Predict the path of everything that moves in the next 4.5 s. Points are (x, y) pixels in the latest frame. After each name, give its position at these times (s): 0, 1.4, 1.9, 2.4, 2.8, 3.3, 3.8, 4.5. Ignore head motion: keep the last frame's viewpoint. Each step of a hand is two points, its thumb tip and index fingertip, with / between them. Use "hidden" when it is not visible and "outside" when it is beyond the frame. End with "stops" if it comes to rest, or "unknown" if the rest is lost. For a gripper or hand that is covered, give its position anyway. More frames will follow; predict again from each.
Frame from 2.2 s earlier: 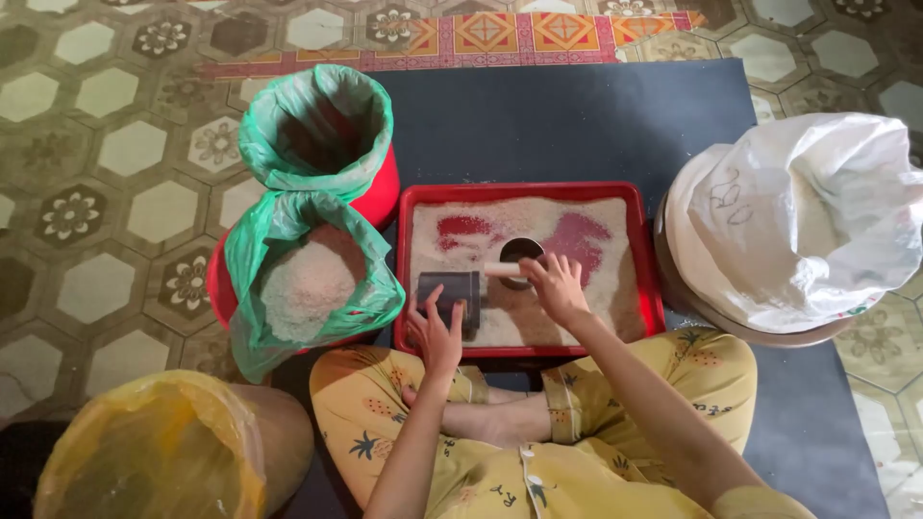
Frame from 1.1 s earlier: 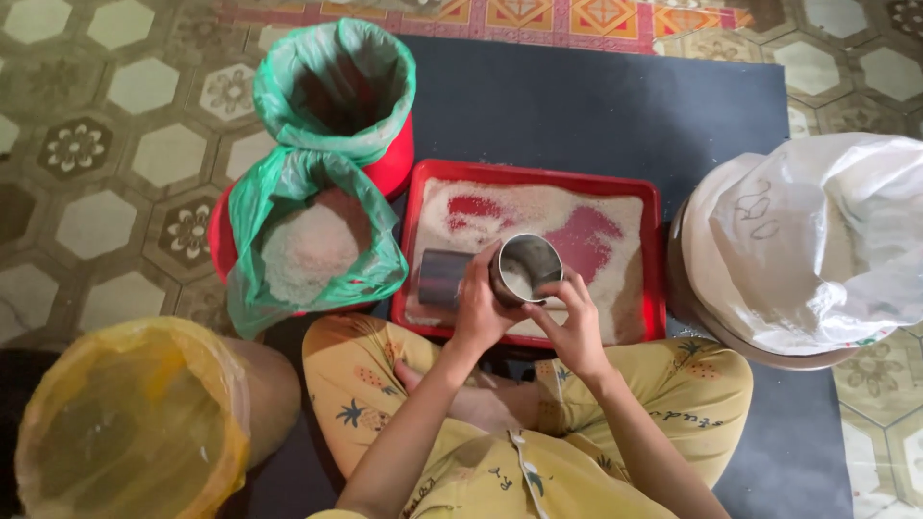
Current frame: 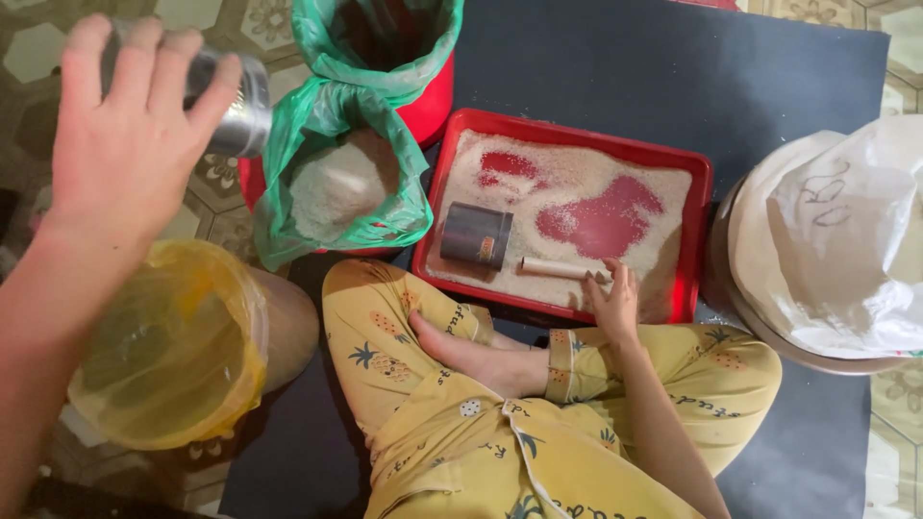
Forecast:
shiny steel cup: (195, 98) (642, 249) (644, 250) (592, 230) (658, 258) (606, 252) (583, 223) (590, 218)
dark tin with orange label: (476, 236) (513, 214) (533, 224) (489, 215) (503, 221) (545, 229) (512, 191) (572, 179)
short white tube: (562, 270) (562, 270) (562, 270) (570, 203) (622, 184) stops
left hand: (187, 98)/(216, 48) (546, 240)/(501, 193) (550, 257)/(531, 198) (515, 246)/(479, 193) (533, 250)/(495, 201) (549, 227)/(512, 221) (517, 203)/(466, 172) (566, 232)/(605, 181)
right hand: (588, 279)/(605, 261) (644, 255)/(649, 262) (636, 263)/(647, 267) (584, 238)/(597, 241) (640, 265)/(651, 272) (629, 255)/(629, 255) (565, 268)/(576, 239) (614, 233)/(632, 215)

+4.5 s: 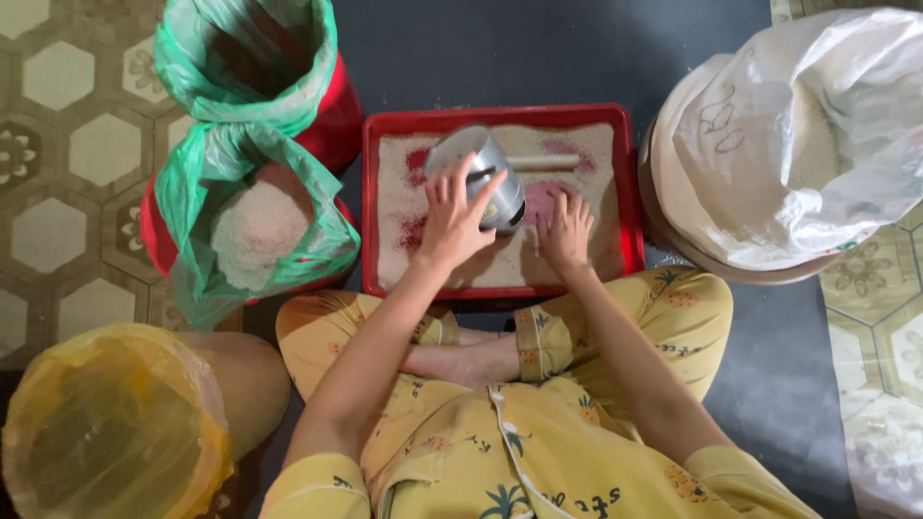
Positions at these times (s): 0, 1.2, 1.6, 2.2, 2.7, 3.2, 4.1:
shiny steel cup: (509, 213) (509, 213) (492, 210) (283, 300) (105, 235) (280, 193) outside
dark tin with orange label: (475, 176) (415, 225) stops
short white tube: (539, 161) (516, 225) (561, 208) stops
left hand: (489, 226)/(506, 169) (508, 237)/(471, 177) (516, 232)/(486, 179) (306, 288)/(253, 245) (172, 257)/(171, 165) (306, 214)/(301, 133) (777, 268)/(813, 192)
right hand: (538, 214)/(549, 193) (545, 235)/(547, 219) (580, 238)/(587, 220) (583, 238)/(595, 220) (586, 243)/(595, 222) (583, 245)/(593, 223) (916, 208)/outside

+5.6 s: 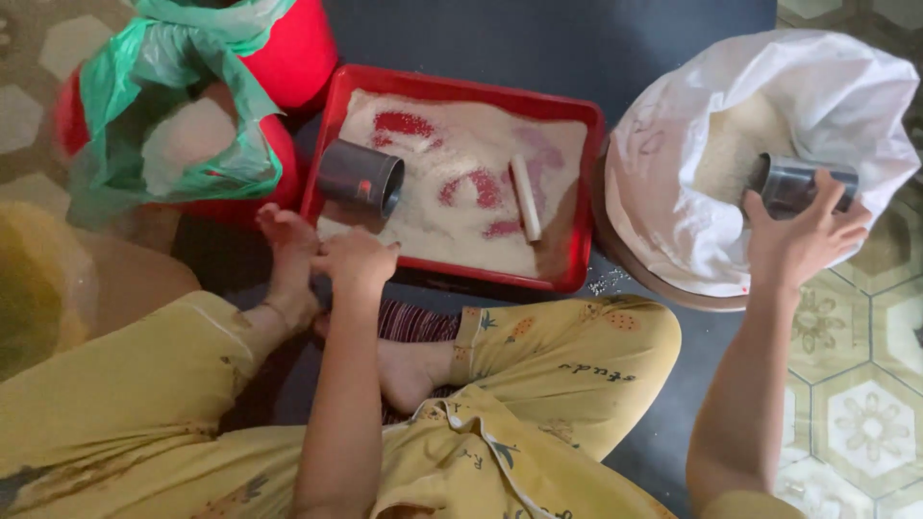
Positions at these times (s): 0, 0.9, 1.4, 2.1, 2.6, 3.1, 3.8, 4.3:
shiny steel cup: (802, 189) (834, 177) (746, 195) (817, 141) (677, 110) (566, 150) (841, 142) (732, 190)
white rice sack: (757, 159) (757, 159) (798, 168) (777, 177) stops
left hand: (395, 243)/(356, 239) (670, 164)/(636, 136) (765, 166)/(704, 135) (582, 205)/(578, 194) (455, 282)/(456, 272) (453, 280)/(454, 269) (457, 289)/(454, 279) (454, 291)/(450, 281)
right hand: (754, 203)/(816, 178) (771, 195)/(843, 167) (713, 185)/(743, 179) (880, 151)/(863, 141) (636, 142)/(695, 103) (540, 186)/(549, 152) (783, 178)/(854, 134) (706, 198)/(731, 176)

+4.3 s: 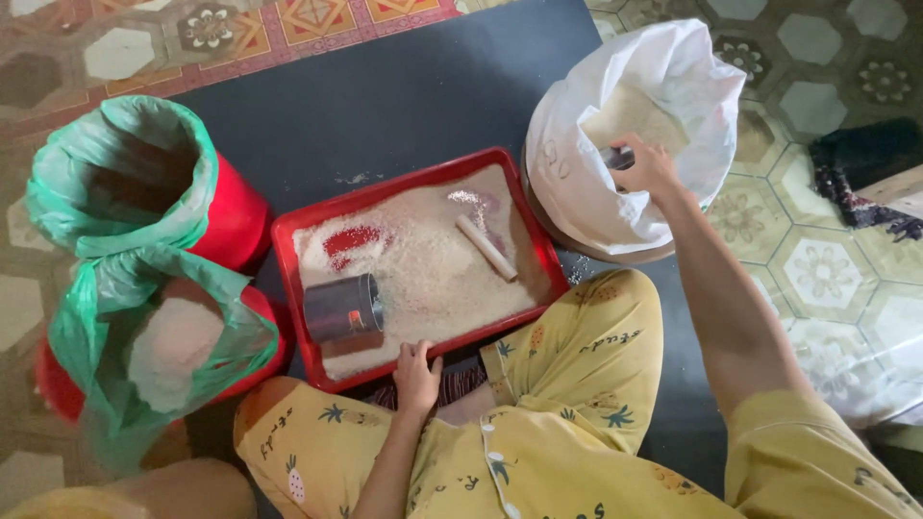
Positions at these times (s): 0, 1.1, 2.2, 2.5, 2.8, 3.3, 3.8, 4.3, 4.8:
shiny steel cup: (620, 157) (673, 152) (670, 159) (614, 161) (541, 178) (475, 223) (670, 160) (617, 170) (623, 173)
white rice sack: (635, 137) (638, 132) (643, 140) (638, 161) stops
left hand: (441, 357)/(433, 349) (563, 190)/(552, 123) (545, 136)/(550, 129) (453, 295)/(449, 284) (448, 334)/(447, 324) (448, 337)/(445, 331) stops
right hand: (604, 173)/(614, 146) (715, 129)/(706, 150) (709, 146)/(684, 166) (618, 165)/(663, 143) (520, 219)/(549, 173) (485, 262)/(460, 239) (653, 193)/(663, 161) (593, 165)/(637, 162) (655, 137)/(648, 157)

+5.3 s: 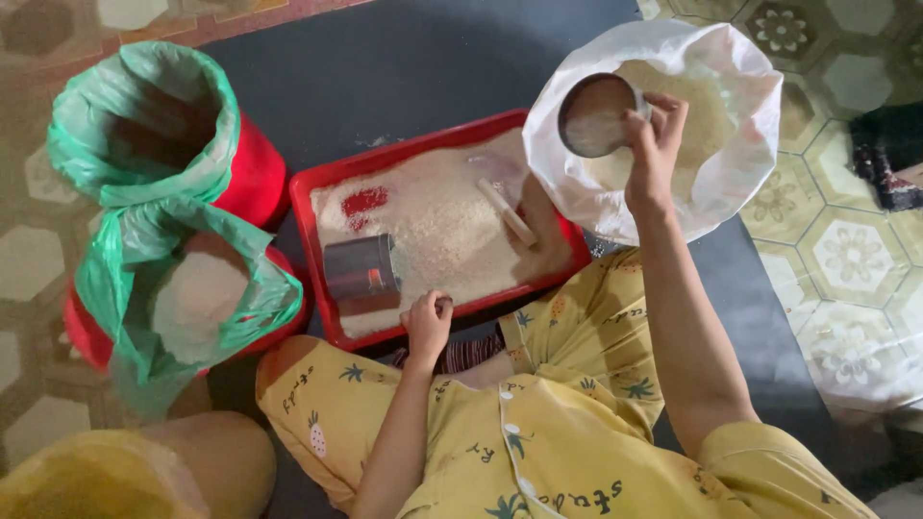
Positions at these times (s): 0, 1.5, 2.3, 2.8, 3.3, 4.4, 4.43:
shiny steel cup: (603, 115) (632, 94) (631, 162) (669, 112) (535, 123) (656, 102) (652, 99)
left hand: (448, 303)/(447, 302) (396, 285)/(346, 260) (401, 285)/(351, 267) (396, 279)/(347, 266) stops
right hand: (632, 122)/(646, 98) (623, 139)/(613, 96) (626, 139)/(647, 139) (711, 112)/(682, 100) (521, 153)/(555, 101) (631, 147)/(659, 97) (626, 142)/(656, 92)

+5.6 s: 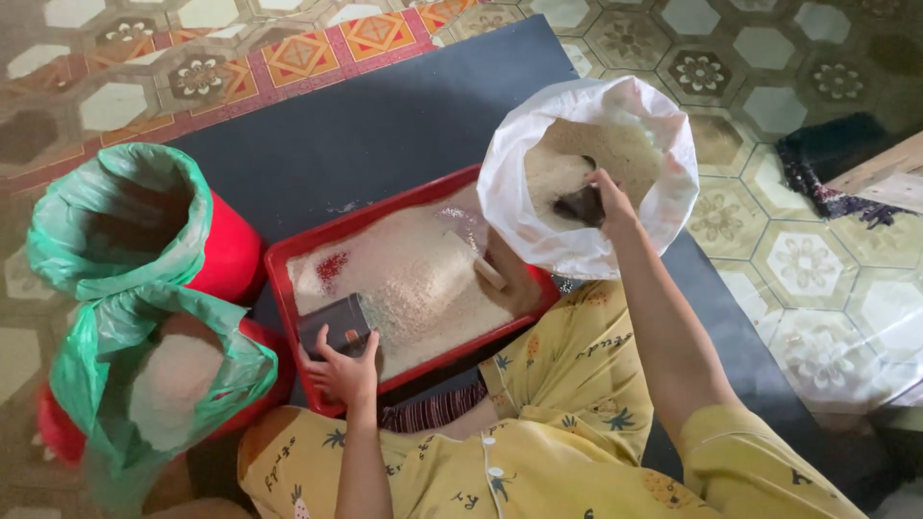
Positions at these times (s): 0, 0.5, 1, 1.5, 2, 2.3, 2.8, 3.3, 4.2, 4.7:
shiny steel cup: (580, 199) (567, 169) (459, 195) (436, 223) (565, 146) (570, 188) (603, 191) (586, 192) (444, 229) (428, 216)
right hand: (586, 173)/(600, 179) (601, 165)/(584, 150) (447, 238)/(457, 190) (444, 264)/(419, 242) (558, 189)/(576, 133) (590, 208)/(566, 207) (574, 214)/(601, 176) (609, 179)/(599, 178) (432, 240)/(449, 199) (450, 249)/(412, 238)

